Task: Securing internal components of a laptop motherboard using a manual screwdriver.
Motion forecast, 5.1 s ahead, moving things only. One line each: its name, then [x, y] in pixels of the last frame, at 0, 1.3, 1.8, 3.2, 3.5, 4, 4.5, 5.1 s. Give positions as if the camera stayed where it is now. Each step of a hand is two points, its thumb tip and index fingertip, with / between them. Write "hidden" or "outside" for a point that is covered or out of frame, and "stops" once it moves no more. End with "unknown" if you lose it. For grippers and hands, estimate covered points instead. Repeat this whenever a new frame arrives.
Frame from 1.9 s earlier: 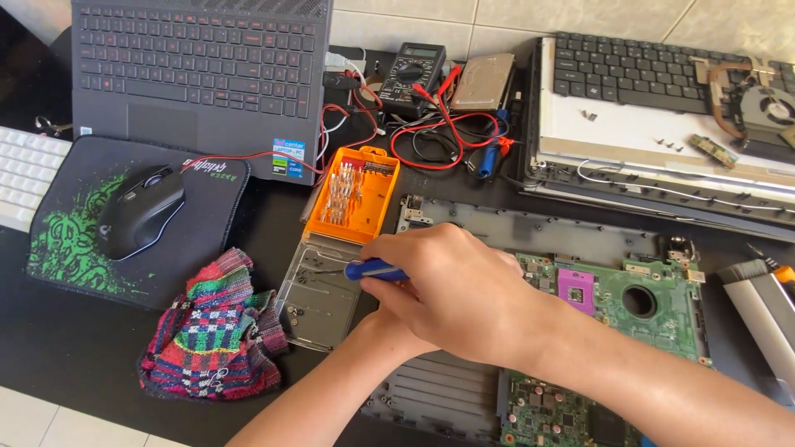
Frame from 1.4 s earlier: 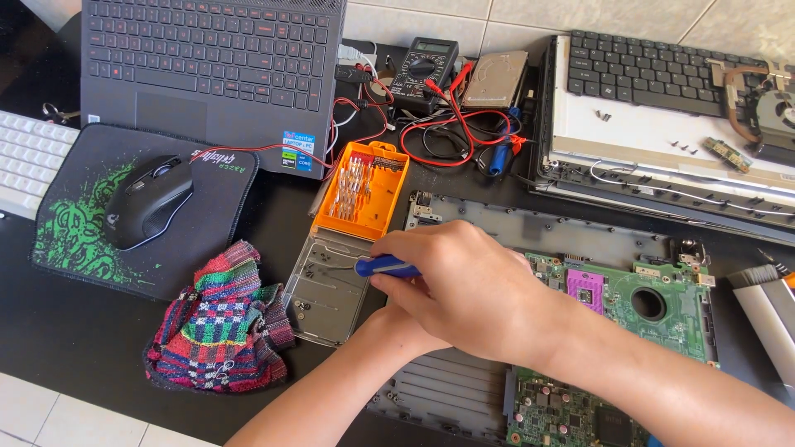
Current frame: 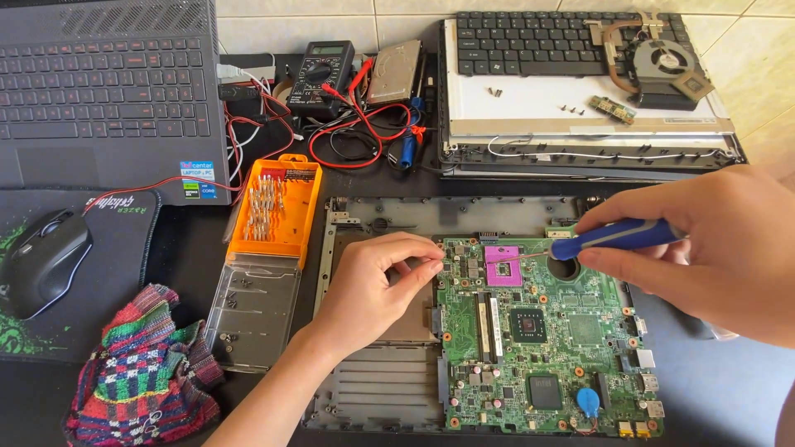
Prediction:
blue and grey screwdriver: [599, 238] [593, 256] [591, 260] [510, 281] [478, 286] [472, 291] [476, 295] [456, 321]
tiny dark screw: [519, 257] [465, 281] [461, 284] hidden hidden hidden hidden hidden
left hand: [439, 266]/[446, 261] [463, 291]/[469, 288] [461, 292]/[461, 292] [476, 326]/[472, 332] [468, 325]/[461, 337] [464, 324]/[430, 346] [465, 325]/[424, 346] [456, 324]/[408, 349]
right hand: [591, 250]/[582, 248] [589, 276]/[564, 250] [579, 279]/[561, 257] [462, 309]/[472, 251] [474, 304]/[428, 253] [471, 305]/[430, 261] [474, 311]/[449, 281] [507, 301]/[436, 312]

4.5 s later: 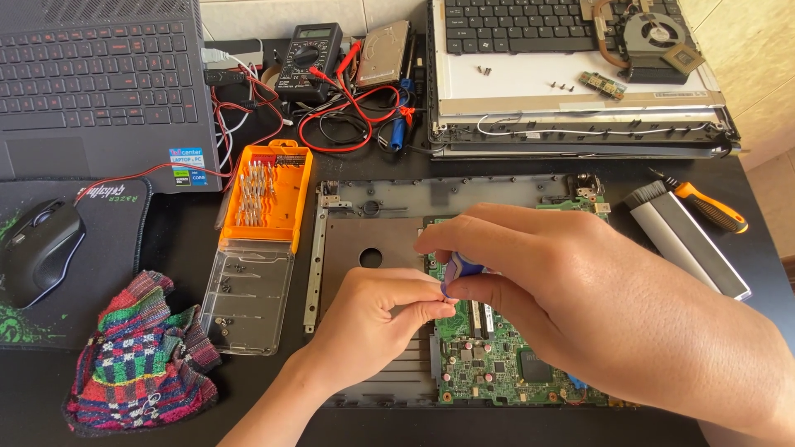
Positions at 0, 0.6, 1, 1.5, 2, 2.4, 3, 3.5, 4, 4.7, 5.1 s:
blue and grey screwdriver: [458, 268] [437, 292] [447, 293] [445, 295] [435, 295] [447, 271] [452, 275] [436, 309] [437, 307] hidden hidden
left hand: [454, 303]/[414, 324] [445, 302]/[398, 327] [444, 304]/[406, 327] [446, 305]/[403, 328] [441, 307]/[415, 333] [435, 301]/[396, 329] [433, 303]/[449, 328] [435, 312]/[455, 321] [442, 307]/[447, 327] [412, 298]/[430, 306] [406, 300]/[428, 305]
right hand: [456, 283]/[432, 256] [488, 272]/[417, 284] [452, 296]/[397, 251] [462, 283]/[408, 275] [464, 286]/[402, 283] [431, 312]/[413, 250] [476, 285]/[414, 310] [537, 285]/[402, 293] [538, 286]/[409, 300] [514, 309]/[502, 339] [510, 309]/[504, 345]

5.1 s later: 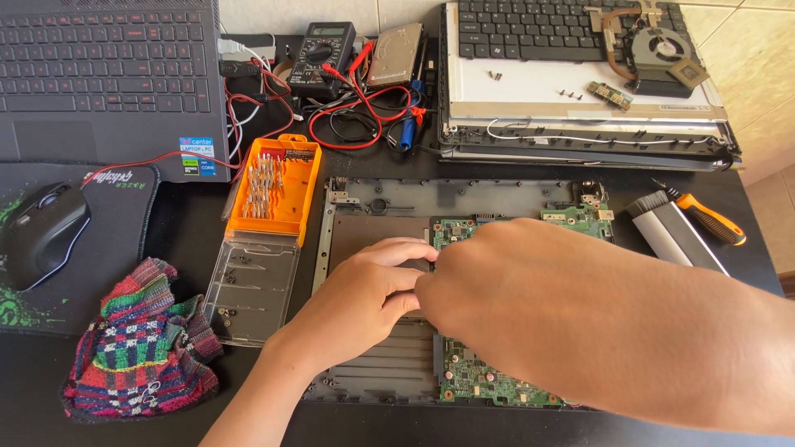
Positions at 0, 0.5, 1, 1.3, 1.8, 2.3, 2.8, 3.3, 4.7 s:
blue and grey screwdriver: hidden hidden hidden hidden [366, 220] [268, 248] [266, 248] [468, 221] [589, 260]
tiny dark screw: hidden hidden hidden hidden hidden hidden hidden [330, 234] [430, 259]
left hand: [415, 296]/[436, 302] [407, 293]/[437, 299] [420, 298]/[434, 307] [423, 300]/[442, 297] [426, 302]/[435, 282] [421, 298]/[430, 284] [418, 298]/[426, 291] [424, 287]/[433, 268] [429, 264]/[431, 254]
right hand: [523, 305]/[517, 340] [506, 309]/[514, 345] [520, 311]/[515, 345] [514, 309]/[513, 346] [360, 276]/[393, 269] [264, 264]/[299, 257] [261, 264]/[298, 258] [460, 241]/[451, 203] [589, 273]/[572, 241]

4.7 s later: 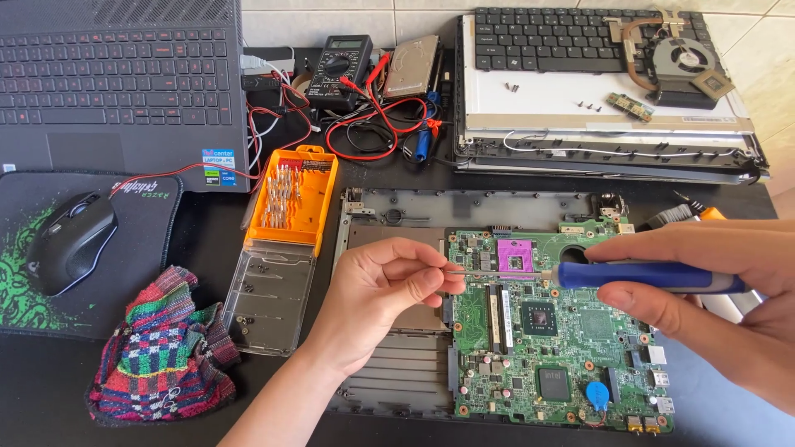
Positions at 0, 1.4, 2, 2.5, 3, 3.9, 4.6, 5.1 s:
blue and grey screwdriver: [609, 276] [583, 274] [618, 263] [615, 258] [548, 357] [506, 424] [498, 427] outside
tiny dark screw: [445, 271] [442, 259] [473, 297] [493, 324] hidden hidden hidden hidden
left hand: [443, 276]/[446, 266] [439, 266]/[443, 256] [477, 309]/[482, 298] [497, 333]/[503, 317] [494, 394]/[497, 389] [483, 408]/[443, 442] [466, 401]/[422, 435] [480, 413]/[481, 426]
right hand: [608, 289]/[591, 255] [589, 306]/[572, 253] [630, 288]/[626, 208] [582, 275]/[591, 230] [494, 395]/[511, 334] outside/[437, 381] outside/[437, 402] outside/[424, 394]

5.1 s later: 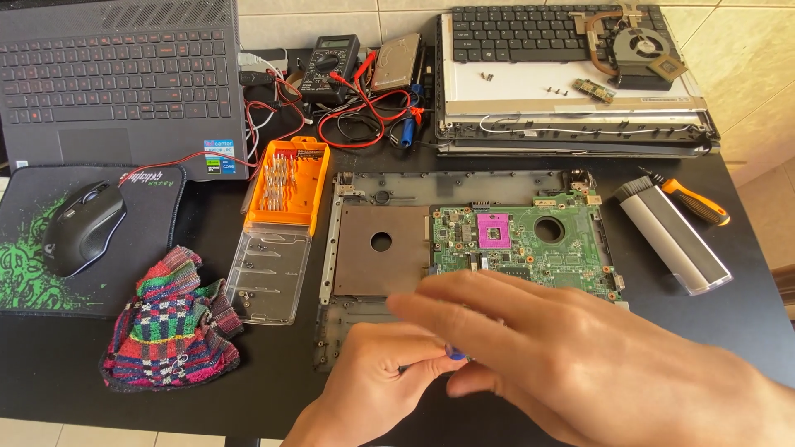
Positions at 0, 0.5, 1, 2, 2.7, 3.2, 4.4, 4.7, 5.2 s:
left hand: [458, 352]/[459, 363] [456, 362]/[443, 384] [444, 355]/[442, 379] [424, 355]/[423, 380] [441, 351]/[438, 369] [423, 353]/[408, 375] [416, 356]/[413, 377] [445, 356]/[428, 385] [433, 366]/[421, 385]
right hand: [471, 367]/[399, 307] [393, 388]/[452, 351] [425, 379]/[472, 373] [396, 398]/[402, 351] [449, 373]/[395, 336] [435, 398]/[368, 341] [428, 398]/[439, 383] [401, 404]/[445, 369] [418, 374]/[419, 347]

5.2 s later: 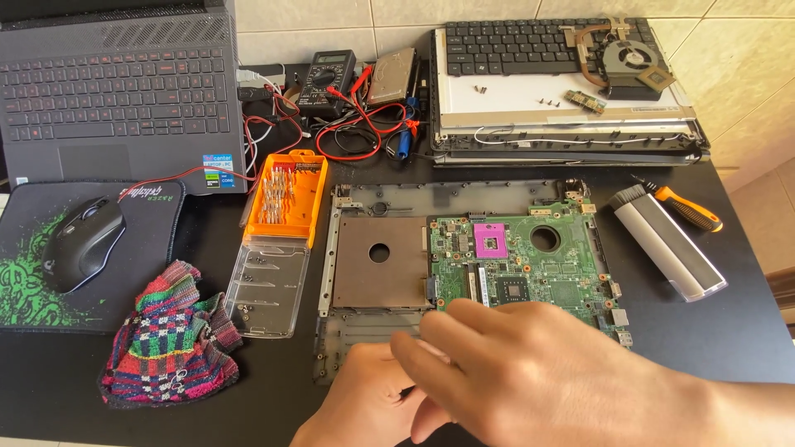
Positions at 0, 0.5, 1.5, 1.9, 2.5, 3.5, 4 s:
left hand: [434, 377]/[422, 397] [440, 366]/[425, 392] [447, 370]/[413, 394] [452, 370]/[450, 396] [426, 362]/[401, 375] [422, 330]/[433, 321] [423, 330]/[431, 322]
right hand: [419, 387]/[420, 360] [415, 399]/[477, 363] [439, 409]/[502, 368] [512, 380]/[504, 390] [475, 402]/[491, 406] [453, 403]/[484, 404] [473, 402]/[498, 406]

